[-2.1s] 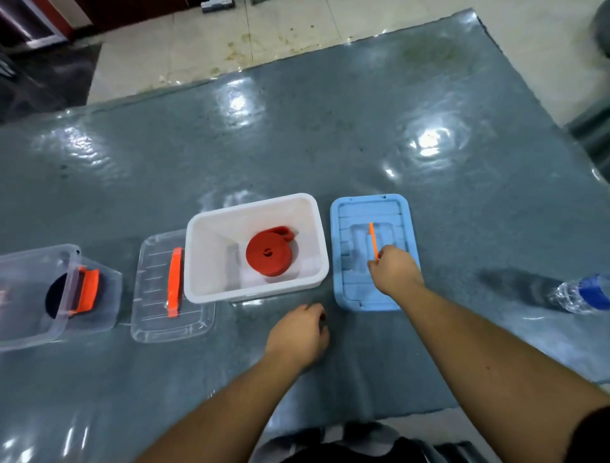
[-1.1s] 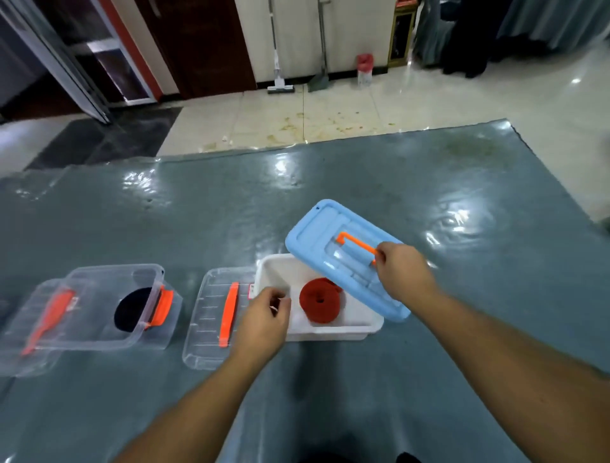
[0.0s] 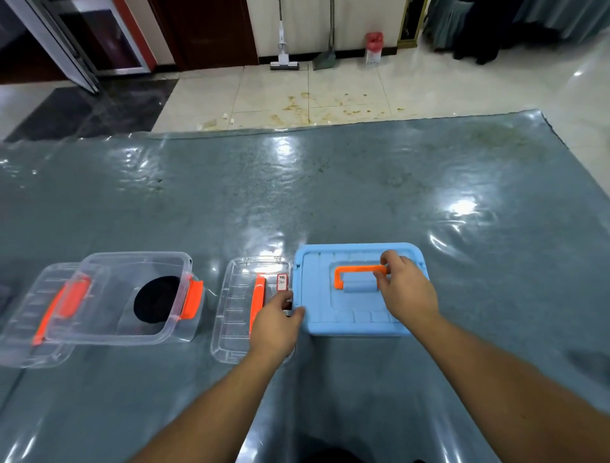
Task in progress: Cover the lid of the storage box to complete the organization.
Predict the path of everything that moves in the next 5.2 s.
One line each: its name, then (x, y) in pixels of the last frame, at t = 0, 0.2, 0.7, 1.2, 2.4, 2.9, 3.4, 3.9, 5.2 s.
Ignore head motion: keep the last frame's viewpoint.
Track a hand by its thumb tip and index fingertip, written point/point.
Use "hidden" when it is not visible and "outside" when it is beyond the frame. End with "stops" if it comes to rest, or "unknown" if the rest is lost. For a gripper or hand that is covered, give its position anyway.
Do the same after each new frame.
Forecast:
clear lid with orange handle: (254, 307) (254, 307) (254, 307) (254, 307) (254, 307) (256, 305) (245, 326) (202, 308) (130, 295)
left hand: (299, 306)/(293, 292) (298, 306)/(292, 292) (292, 314)/(287, 303) (242, 385)/(238, 377) (169, 373)/(174, 366) (182, 375)/(186, 366) (163, 383)/(172, 373) (117, 371)/(128, 360) (62, 303)/(60, 300)
right hand: (380, 269)/(383, 268) (379, 275)/(379, 271) (350, 301)/(360, 285) (281, 366)/(284, 347) (239, 329)/(254, 328) (252, 313)/(262, 312) (241, 332)/(245, 344) (194, 315)/(204, 318) (164, 297)/(171, 285)

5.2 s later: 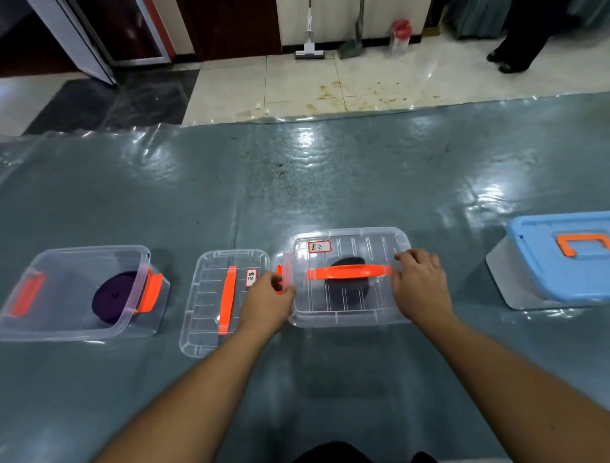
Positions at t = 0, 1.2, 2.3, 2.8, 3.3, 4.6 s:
clear lid with orange handle: (350, 276) (346, 278) (344, 273) (360, 269) stops
left hand: (291, 286)/(284, 283) (288, 280)/(291, 274) (294, 295)/(284, 286) (232, 371)/(225, 356) (145, 401)/(143, 384) (175, 356)/(180, 346)
right hand: (400, 274)/(400, 263) (402, 266)/(407, 267) (378, 284)/(381, 266) (282, 331)/(284, 309) (202, 361)/(212, 340) (227, 300)/(236, 296)

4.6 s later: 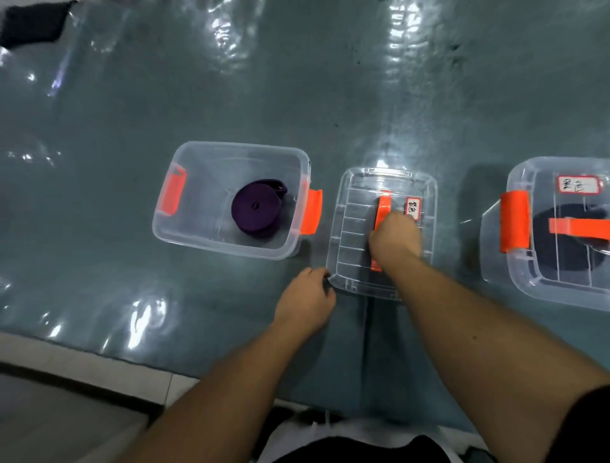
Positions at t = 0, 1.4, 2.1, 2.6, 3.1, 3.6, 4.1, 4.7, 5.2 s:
clear lid with orange handle: (382, 233) (279, 208) (225, 199) (225, 199) (228, 200) (235, 199) stops
left hand: (328, 286)/(328, 275) (188, 210)/(191, 217) (164, 200)/(163, 180) (159, 202)/(163, 190) (164, 200)/(159, 200) (170, 197)/(168, 187) (165, 196)/(176, 183) (168, 194)/(175, 180) (169, 195)/(171, 178)
right hand: (383, 232)/(390, 228) (290, 209)/(297, 196) (232, 198)/(231, 183) (296, 201)/(299, 214) (292, 195)/(307, 195) (294, 194)/(323, 194) (292, 198)/(301, 203) stops

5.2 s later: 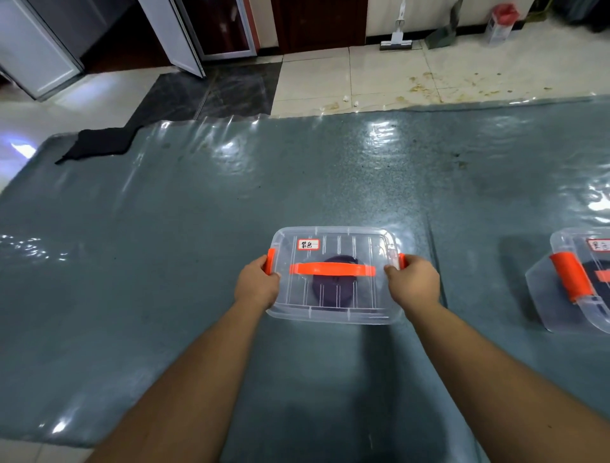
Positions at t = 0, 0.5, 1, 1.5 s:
right hand: (390, 267)/(395, 270) (391, 271)/(394, 280) (392, 278)/(399, 287) (395, 278)/(393, 287)

